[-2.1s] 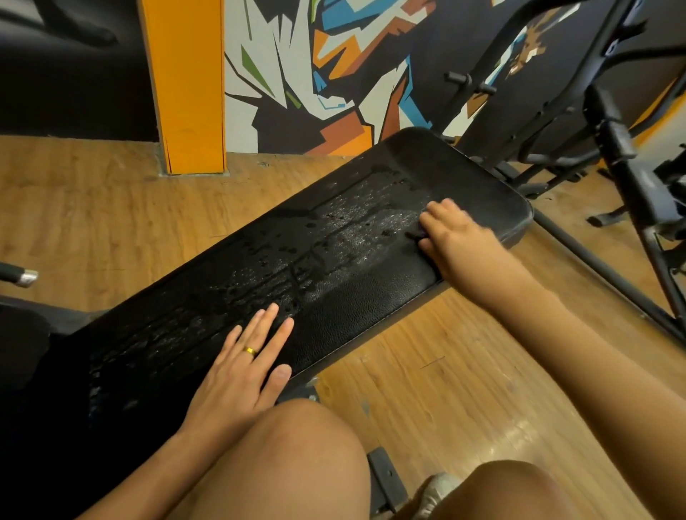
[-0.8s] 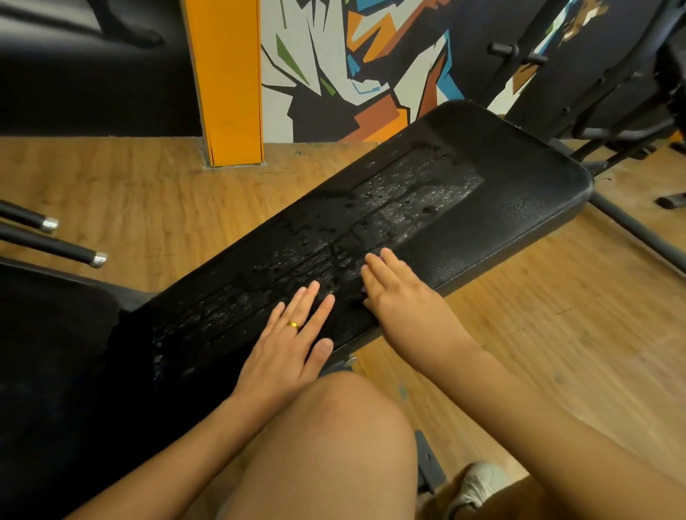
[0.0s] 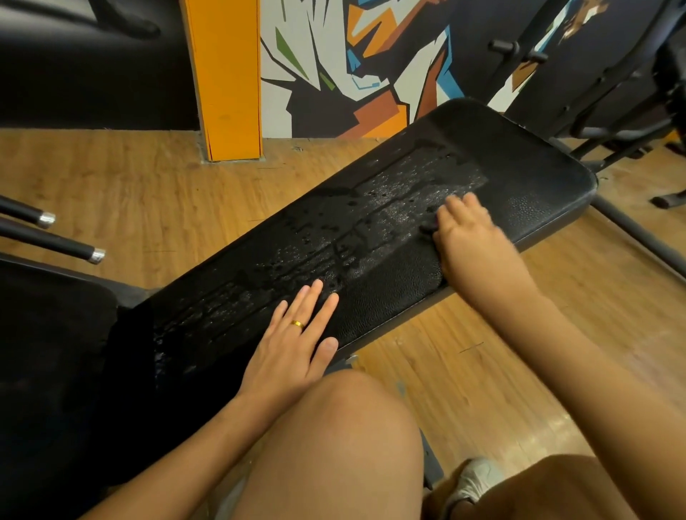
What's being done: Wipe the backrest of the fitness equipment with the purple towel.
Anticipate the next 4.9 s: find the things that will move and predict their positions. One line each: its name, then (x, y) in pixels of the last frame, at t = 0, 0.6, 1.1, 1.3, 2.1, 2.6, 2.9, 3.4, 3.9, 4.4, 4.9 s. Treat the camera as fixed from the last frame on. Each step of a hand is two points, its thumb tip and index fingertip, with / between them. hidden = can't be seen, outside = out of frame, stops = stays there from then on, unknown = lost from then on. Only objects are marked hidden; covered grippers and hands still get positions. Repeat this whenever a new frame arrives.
purple towel: (434, 226) (348, 310) (381, 308) (383, 298) (349, 313) (287, 343) (308, 331) (248, 361) (244, 345) (243, 371) (162, 396)
left hand: (331, 333)/(332, 293) (329, 303)/(335, 275) (372, 295)/(354, 258) (397, 289)/(366, 259) (357, 311)/(341, 274) (281, 356)/(278, 314) (308, 330)/(302, 294) (246, 372)/(240, 332) (245, 373)/(239, 330) (251, 364)/(235, 330) (169, 401)/(155, 373)
right hand: (449, 246)/(446, 223) (341, 332)/(344, 277) (395, 255)/(394, 229) (384, 232)/(390, 210) (381, 235)/(390, 203) (382, 234)/(390, 205) (381, 237)/(390, 207) (381, 237)/(391, 207) (381, 236)/(391, 207) (297, 292)/(297, 256) (295, 311)/(295, 276)

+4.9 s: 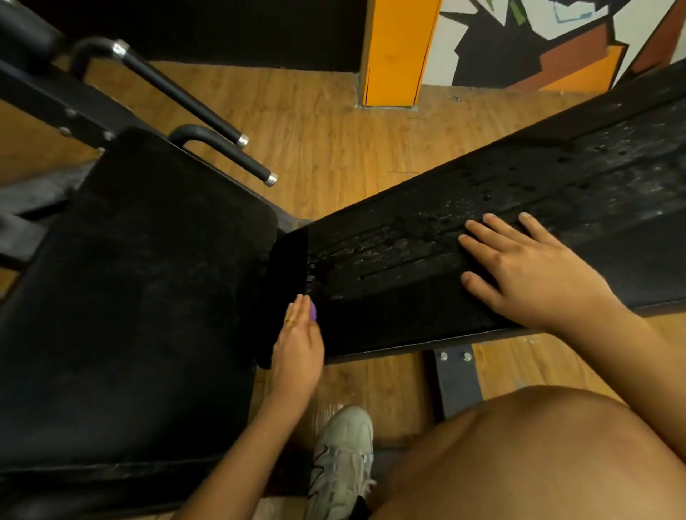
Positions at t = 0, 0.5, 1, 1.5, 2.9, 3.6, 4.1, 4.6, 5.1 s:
purple towel: (312, 313) (310, 317) (301, 298) (303, 244) (301, 298) (307, 249) (291, 318) (353, 296) (339, 305)
left hand: (317, 320)/(309, 292) (311, 326)/(306, 296) (300, 301)/(299, 273) (303, 247)/(301, 229) (301, 307)/(302, 277) (308, 251)/(307, 228) (298, 327)/(290, 292) (348, 305)/(339, 273) (338, 317)/(326, 282)

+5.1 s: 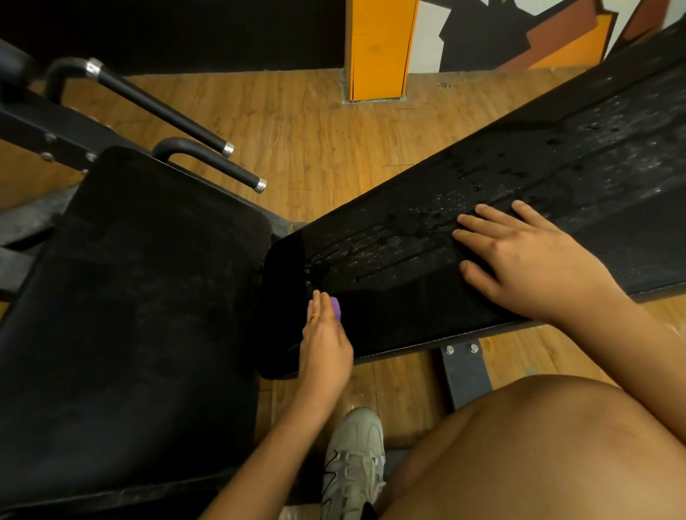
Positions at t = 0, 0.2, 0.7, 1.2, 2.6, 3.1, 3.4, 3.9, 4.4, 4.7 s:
purple towel: (336, 309) (351, 301) (413, 304) (392, 300) (523, 248) (618, 210) outside (665, 181) (669, 178) outside
left hand: (336, 322)/(321, 286) (350, 317)/(333, 282) (403, 295)/(395, 259) (382, 312)/(354, 287) (335, 316)/(299, 302) (492, 274)/(455, 229) (490, 274)/(454, 230) (491, 272)/(453, 230) (514, 241)/(469, 201) (517, 245)/(472, 203)
right hand: (465, 264)/(462, 236) (464, 263)/(462, 237) (464, 263)/(458, 232) (394, 323)/(383, 283) (561, 278)/(502, 226) (567, 268)/(584, 228) (668, 232)/(660, 196) (648, 233)/(640, 201) (630, 230)/(634, 203) (662, 213)/(657, 187)

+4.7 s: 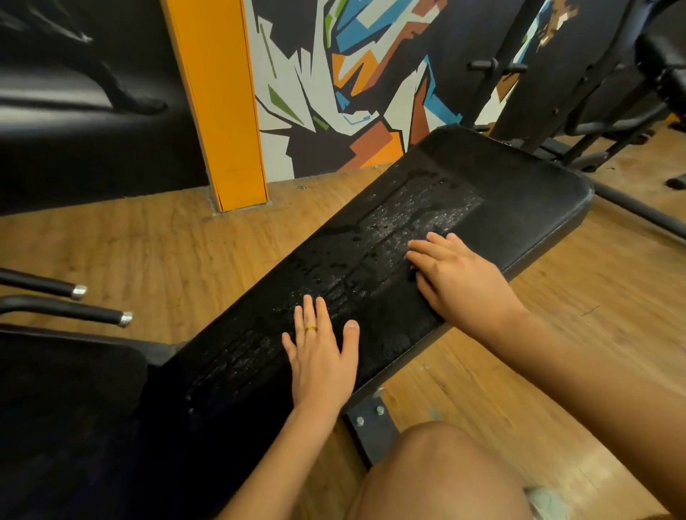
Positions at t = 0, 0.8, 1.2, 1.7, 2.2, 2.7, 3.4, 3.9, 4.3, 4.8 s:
purple towel: (428, 244) (465, 212) (485, 196) (463, 190) (443, 185) (437, 181) (469, 197) (440, 228) (453, 219) (418, 259)
right hand: (422, 277)/(416, 260) (464, 238)/(458, 222) (482, 225)/(475, 207) (460, 199)/(454, 184) (450, 186)/(438, 170) (445, 185)/(434, 168) (477, 201)/(462, 184) (442, 253)/(437, 245) (450, 243)/(450, 234) (429, 267)/(423, 248)

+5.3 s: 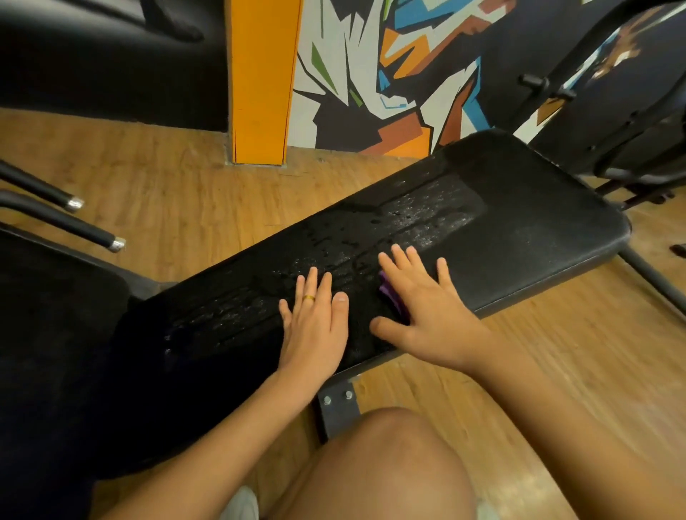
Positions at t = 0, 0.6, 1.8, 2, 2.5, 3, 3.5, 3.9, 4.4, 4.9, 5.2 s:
purple towel: (391, 295) (411, 273) (362, 305) (289, 331) (321, 326) (258, 355) (163, 376) (164, 381) (159, 379) (165, 306) (157, 364)
left hand: (338, 292)/(326, 270) (428, 296)/(399, 253) (356, 314)/(356, 279) (290, 341)/(288, 307) (314, 334)/(314, 297) (256, 363)/(251, 329) (160, 387)/(157, 360) (163, 391)/(159, 360) (157, 390)/(154, 357) (163, 310)/(159, 291) (157, 370)/(153, 338)
right hand: (372, 316)/(381, 250) (438, 249)/(442, 233) (417, 237)/(422, 215) (420, 236)/(427, 214) (418, 238)/(425, 215) (340, 281)/(337, 250) (329, 313)/(331, 287) stops

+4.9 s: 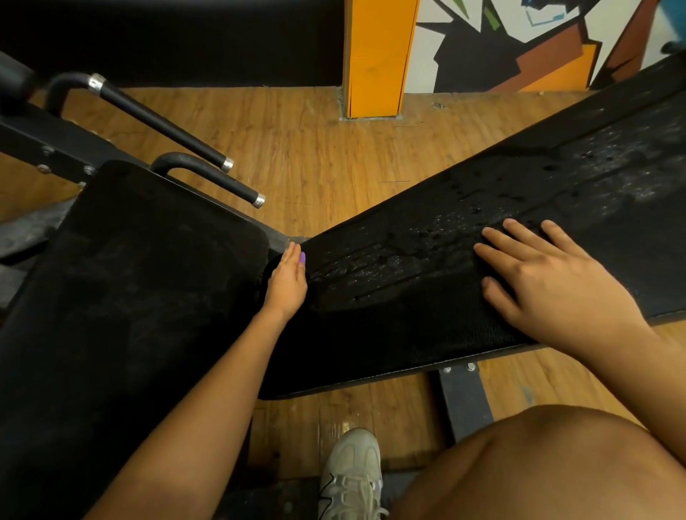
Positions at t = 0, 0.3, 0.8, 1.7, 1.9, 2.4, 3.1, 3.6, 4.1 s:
purple towel: (301, 259) (299, 312) (305, 240) (306, 249) (310, 239) (304, 323) (318, 312) (378, 303) (430, 293)
left hand: (301, 262)/(296, 245) (299, 317)/(295, 287) (306, 241)/(301, 226) (307, 254)/(302, 235) (309, 243)/(308, 223) (306, 330)/(298, 296) (319, 319)/(307, 297) (379, 312)/(364, 280) (424, 303)/(410, 265)

